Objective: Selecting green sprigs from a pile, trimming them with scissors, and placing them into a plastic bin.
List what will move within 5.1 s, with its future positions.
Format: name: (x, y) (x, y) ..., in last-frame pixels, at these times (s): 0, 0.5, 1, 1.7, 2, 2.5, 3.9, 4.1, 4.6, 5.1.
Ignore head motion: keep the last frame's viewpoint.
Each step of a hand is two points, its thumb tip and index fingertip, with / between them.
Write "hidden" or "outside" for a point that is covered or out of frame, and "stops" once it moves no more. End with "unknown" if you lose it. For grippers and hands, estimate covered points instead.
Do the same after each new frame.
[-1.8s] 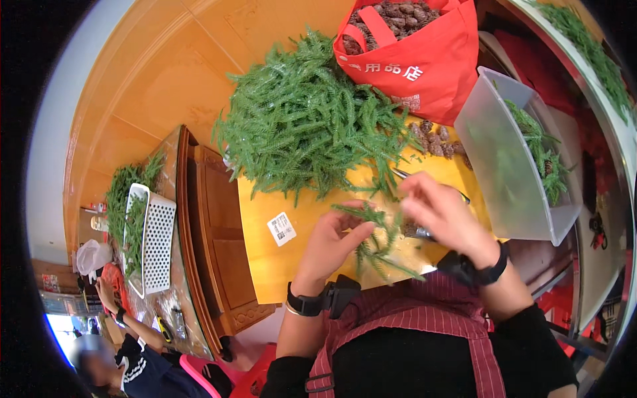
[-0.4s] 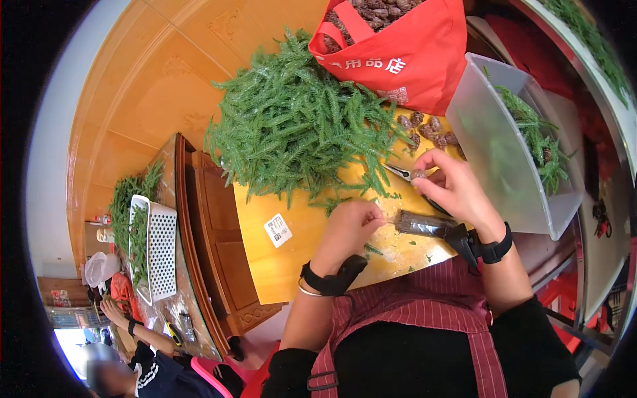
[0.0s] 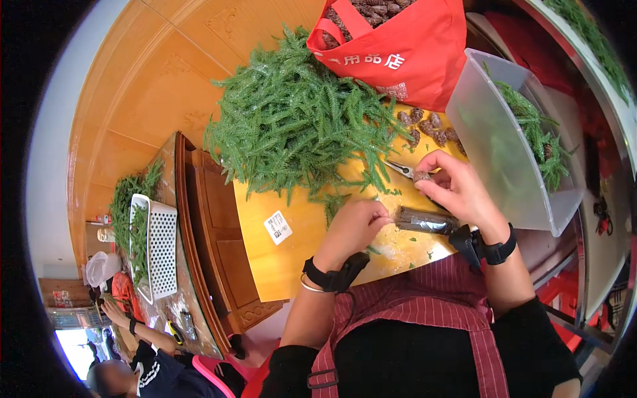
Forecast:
small brown pine cone: (422, 177) (422, 181) (419, 185) (417, 188) (417, 189) (390, 213) (390, 215) (392, 214) (396, 221) (398, 212)
left hand: (387, 220)/(384, 219) (371, 214)/(366, 215) (363, 209)/(360, 210) (360, 208)/(356, 209) (342, 209)/(339, 211) (333, 204)/(342, 210) (356, 215)/(357, 218) (364, 215)/(357, 213) (366, 213)/(359, 210) (383, 213)/(382, 203)
right hand: (423, 184)/(424, 173) (422, 189)/(424, 178) (420, 193)/(422, 181) (417, 196)/(418, 183) (419, 197)/(417, 183) (400, 210)/(396, 194) (395, 231)/(384, 201) (396, 224)/(385, 196) (413, 207)/(389, 198) (415, 209)/(395, 187)

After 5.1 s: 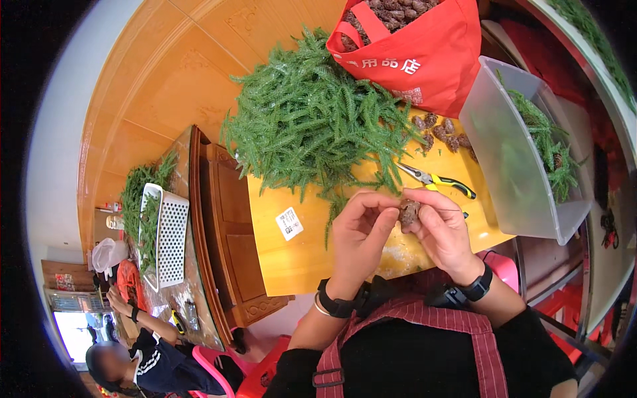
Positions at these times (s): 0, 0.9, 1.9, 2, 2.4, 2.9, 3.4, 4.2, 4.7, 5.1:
small brown pine cone: (409, 212) (409, 213) (409, 217) (408, 219) (406, 221) (406, 220) (408, 217) (407, 214) (414, 249) (415, 249)
thin piece of wire: hidden hidden hidden hidden (398, 207) (389, 214) (390, 212) (393, 210) (404, 236) (419, 255)
left hand: (394, 213)/(394, 202) (393, 205)/(398, 201) (385, 211)/(399, 205) (387, 210)/(399, 206) (385, 213)/(396, 213) (393, 220)/(400, 210) (395, 219)/(400, 208) (390, 211)/(399, 200) (407, 236)/(418, 232) (412, 245)/(420, 238)
right hand: (426, 210)/(407, 188) (418, 215)/(417, 200) (421, 222)/(431, 221) (421, 224)/(431, 222) (415, 230)/(427, 229) (414, 227)/(423, 224) (415, 222)/(427, 222) (425, 220)/(432, 218) (430, 235)/(406, 219) (418, 216)/(413, 219)

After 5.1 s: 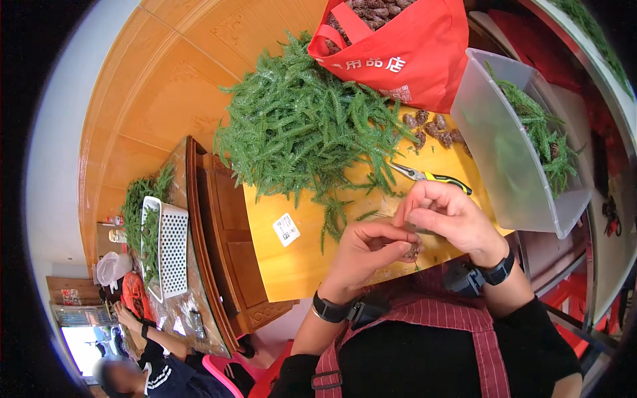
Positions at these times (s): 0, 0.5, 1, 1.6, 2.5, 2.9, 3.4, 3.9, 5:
small brown pine cone: (410, 251) (394, 224) (399, 221) (398, 212) (397, 214) (410, 231) (408, 231) (410, 235) (370, 233)
thin piece of wire: (414, 257) (395, 222) (386, 210) (389, 203) (388, 202) (404, 215) (409, 213) (416, 226) (378, 215)
left hand: (406, 247)/(415, 239) (381, 219)/(389, 212) (381, 214)/(386, 211) (385, 209)/(385, 201) (391, 217)/(388, 202) (403, 231)/(403, 219) (401, 235)/(403, 221) (405, 240)/(407, 225) (373, 241)/(362, 219)
right hand: (410, 218)/(406, 220) (418, 228)/(418, 214) (415, 226)/(421, 223) (418, 216)/(426, 218) (424, 221)/(431, 220) (430, 219)/(431, 210) (417, 239)/(412, 217) (415, 236)/(415, 225) (443, 198)/(445, 182)

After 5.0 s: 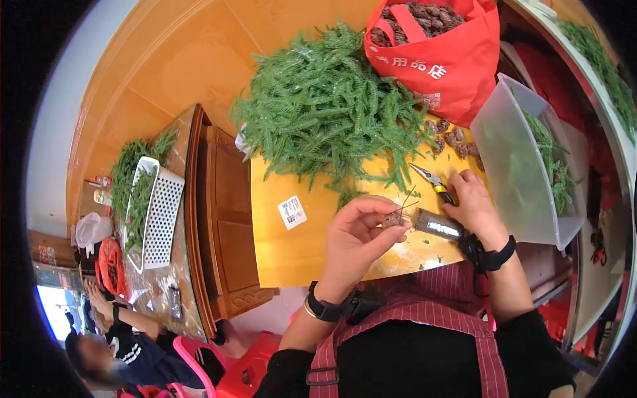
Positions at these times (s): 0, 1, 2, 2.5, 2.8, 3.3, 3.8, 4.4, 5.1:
small brown pine cone: (394, 221) (393, 220) (386, 212) (383, 202) (382, 203) (385, 200) (388, 195) (386, 191) (379, 184)
thin piece of wire: (405, 204) (410, 197) (398, 195) (397, 190) (402, 187) (402, 185) (399, 182) (404, 175) (381, 168)
yellow and black pliers: (438, 186) (456, 223) (443, 217) (445, 211) (443, 214) (444, 212) (443, 211) (446, 203) (445, 187)
left hand: (396, 230)/(389, 206) (400, 226)/(394, 207) (394, 221)/(389, 204) (393, 213)/(375, 192) (395, 213)/(379, 194) (402, 215)/(380, 181) (389, 202)/(379, 186) (390, 201)/(376, 175) (374, 189)/(372, 175)
right hand: (450, 204)/(455, 189) (471, 252)/(477, 239) (458, 242)/(469, 233) (459, 243)/(470, 228) (456, 241)/(469, 230) (457, 239)/(468, 228) (456, 237)/(467, 228) (458, 228)/(472, 223) (459, 211)/(470, 208)

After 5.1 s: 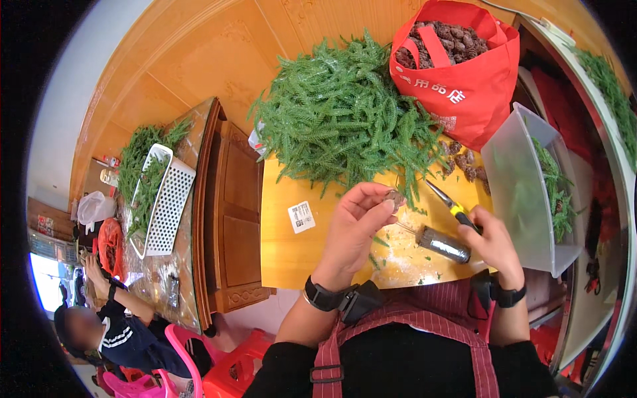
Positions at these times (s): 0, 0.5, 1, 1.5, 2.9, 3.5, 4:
green pine sprig: (374, 244) (374, 244) (374, 244) (381, 211) (413, 211) (414, 211) (422, 209)
small brown pine cone: (393, 199) (422, 222) (425, 221) (402, 247) (420, 230) stops
thin piece of wire: (397, 184) (411, 195) (423, 205) (393, 236) hidden hidden hidden
yellow and black pliers: (454, 207) (457, 189) stops
left hand: (388, 204)/(388, 190) (415, 232)/(409, 214) (354, 217)/(337, 200) (371, 222)/(363, 208) (404, 221)/(400, 206) (410, 226)/(402, 210) (407, 221)/(404, 208)
right hand: (464, 231)/(475, 230) (433, 237)/(428, 217) (425, 224)/(422, 206) (405, 252)/(400, 239) (411, 239)/(421, 218) (416, 236)/(426, 213) (414, 238)/(430, 219)

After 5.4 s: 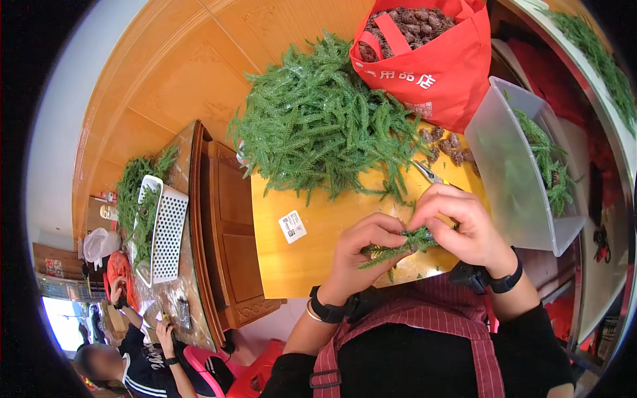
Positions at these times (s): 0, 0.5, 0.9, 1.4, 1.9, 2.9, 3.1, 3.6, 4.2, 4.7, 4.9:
green pine sprig: (410, 242) (411, 242) (410, 242) (413, 230) (408, 230) (372, 255) (373, 259) (378, 265) (382, 236) (369, 218) (371, 233)
yellow and black pliers: (432, 177) (432, 177) (432, 177) (432, 177) (442, 187) (440, 246) (437, 246) (438, 246) (440, 231) (444, 222) (441, 227)
left hand: (408, 255)/(401, 244) (410, 257)/(405, 244) (413, 253)/(405, 243) (403, 241)/(413, 234) (403, 243)/(403, 231) (359, 257)/(359, 239) (362, 261)/(363, 241) (364, 268)/(368, 246) (376, 249)/(368, 237) (325, 200)/(326, 165) (360, 216)/(381, 176)
right hand: (427, 230)/(416, 219) (419, 250)/(414, 226) (425, 236)/(427, 227) (424, 226)/(433, 220) (455, 201)/(460, 189) (462, 276)/(479, 259) (459, 273)/(474, 258) (458, 265)/(474, 249) (458, 251)/(475, 244) (460, 239)/(477, 232) (457, 242)/(471, 234)

